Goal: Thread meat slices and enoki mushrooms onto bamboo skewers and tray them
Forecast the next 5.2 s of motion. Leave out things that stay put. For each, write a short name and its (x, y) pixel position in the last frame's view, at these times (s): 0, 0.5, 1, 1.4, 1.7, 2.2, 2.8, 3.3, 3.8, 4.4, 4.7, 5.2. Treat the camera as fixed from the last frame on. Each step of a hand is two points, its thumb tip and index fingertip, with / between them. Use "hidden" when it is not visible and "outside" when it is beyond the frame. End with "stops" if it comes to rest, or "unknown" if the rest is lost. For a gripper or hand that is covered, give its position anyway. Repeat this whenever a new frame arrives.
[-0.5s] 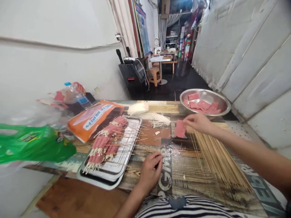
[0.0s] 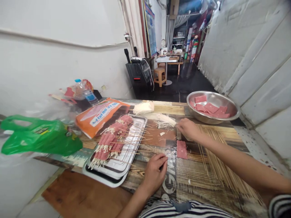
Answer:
small bunch of enoki mushrooms: hidden hidden hidden (169, 116) (168, 115) (169, 109) (188, 132) (189, 135) (193, 132) (193, 129) (186, 143) hidden
left hand: (166, 162)/(171, 159) (166, 162)/(172, 158) (168, 160)/(172, 156) (174, 129)/(175, 126) (175, 127)/(176, 125) (177, 128)/(177, 127) (188, 124)/(191, 128) (190, 129)/(191, 135) (190, 130)/(191, 129) (191, 130)/(193, 127) (188, 144)/(189, 142) (185, 152)/(186, 154)
right hand: (177, 127)/(179, 130) (172, 123)/(173, 123) (173, 121)/(174, 122) (175, 120)/(176, 122) (174, 120)/(176, 123) (176, 112)/(179, 115) (186, 122)/(191, 124) (189, 130)/(193, 131) (192, 132)/(194, 136) (193, 131)/(191, 131) (189, 144)/(189, 145) (185, 153)/(181, 153)

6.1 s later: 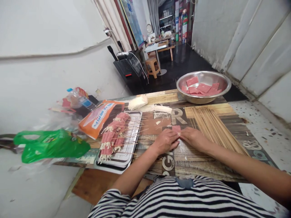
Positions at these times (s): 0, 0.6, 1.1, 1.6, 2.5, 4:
left hand: (180, 141)/(182, 138) (178, 139)/(181, 135) (179, 137)/(182, 135) (179, 138)/(179, 136) (177, 134)/(177, 137) (176, 135)/(177, 134)
right hand: (180, 137)/(179, 137) (180, 134)/(180, 135) (181, 131)/(177, 130) (179, 138)/(175, 135) (175, 134)/(177, 135) (174, 133)/(177, 133)

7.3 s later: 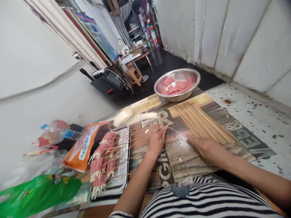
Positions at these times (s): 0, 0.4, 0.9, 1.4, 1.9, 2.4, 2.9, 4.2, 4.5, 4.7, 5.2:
pink meat slice: (164, 128) (165, 128) (164, 128) (165, 128) (165, 128) (165, 127) (165, 129) (171, 119) stops
bamboo skewer: (178, 133) (183, 141) (179, 139) (180, 139) (179, 139) (175, 135) (171, 132) (182, 125) stops
left hand: (166, 130)/(167, 128) (166, 130)/(167, 128) (166, 130)/(167, 128) (166, 129)/(167, 128) (167, 129)/(167, 129) (166, 129)/(167, 130) (166, 131)/(167, 131) (158, 131)/(161, 127) stops
right hand: (193, 141)/(184, 135) (195, 149)/(187, 142) (192, 148)/(184, 141) (190, 147)/(184, 142) (191, 148)/(183, 140) (186, 143)/(179, 137) (177, 136)/(174, 134) unknown

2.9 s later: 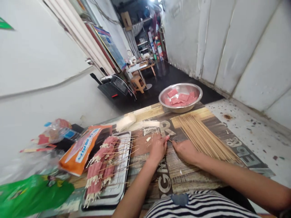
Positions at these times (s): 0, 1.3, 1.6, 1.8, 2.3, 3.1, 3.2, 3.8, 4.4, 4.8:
pink meat slice: (166, 138) (174, 129) stops
bamboo skewer: (172, 142) (184, 136) stops
small bunch of enoki mushrooms: hidden hidden hidden hidden hidden hidden hidden (151, 122) (151, 120) (152, 109)
left hand: (168, 140)/(169, 141) (161, 140)/(163, 136) (161, 140)/(163, 135) (162, 141)/(164, 136) (161, 140)/(163, 135) (155, 138)/(157, 133) (156, 138)/(158, 133) (156, 127)/(157, 125) (157, 126)/(158, 125) (155, 123)/(156, 122)

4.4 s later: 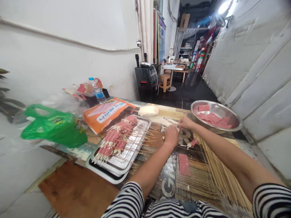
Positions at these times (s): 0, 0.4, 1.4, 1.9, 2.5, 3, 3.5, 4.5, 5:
pink meat slice: (184, 164) (184, 164) (184, 164) (184, 164) (184, 161) (183, 160) (184, 161) (183, 158) (182, 158)
small bunch of enoki mushrooms: (173, 122) (185, 114) (194, 142) (191, 156) hidden hidden hidden hidden hidden
left hand: (176, 131)/(176, 131) (179, 128)/(180, 127) (193, 141)/(194, 142) (189, 156)/(191, 159) (186, 171)/(186, 171) (186, 176)/(185, 172) (185, 168)/(190, 169) (184, 168)/(184, 166) (184, 165)/(182, 167)
right hand: (179, 126)/(179, 128) (192, 114)/(192, 117) (192, 142)/(194, 147) (190, 156)/(190, 157) (188, 173)/(182, 169) (187, 176)/(183, 172) (185, 165)/(185, 167) (186, 168)/(181, 166) unknown

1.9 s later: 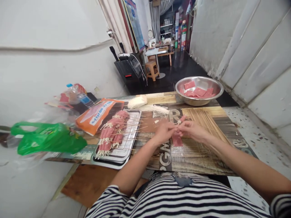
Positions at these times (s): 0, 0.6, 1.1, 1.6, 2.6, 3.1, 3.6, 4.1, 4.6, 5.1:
pink meat slice: (177, 140) (176, 136) (176, 136) (176, 136) (175, 134) stops
left hand: (178, 130)/(180, 132) (178, 143)/(179, 143) (180, 147)/(179, 144) (177, 141)/(181, 140) (177, 141)/(177, 140) (177, 139)/(176, 142) (175, 140)/(175, 137) (176, 137)/(176, 141) (176, 138)/(176, 138) (175, 134)/(176, 132)
right hand: (178, 129)/(179, 130) (180, 144)/(176, 142) (181, 147)/(177, 145) (178, 139)/(178, 140) (178, 141)/(175, 140) unknown

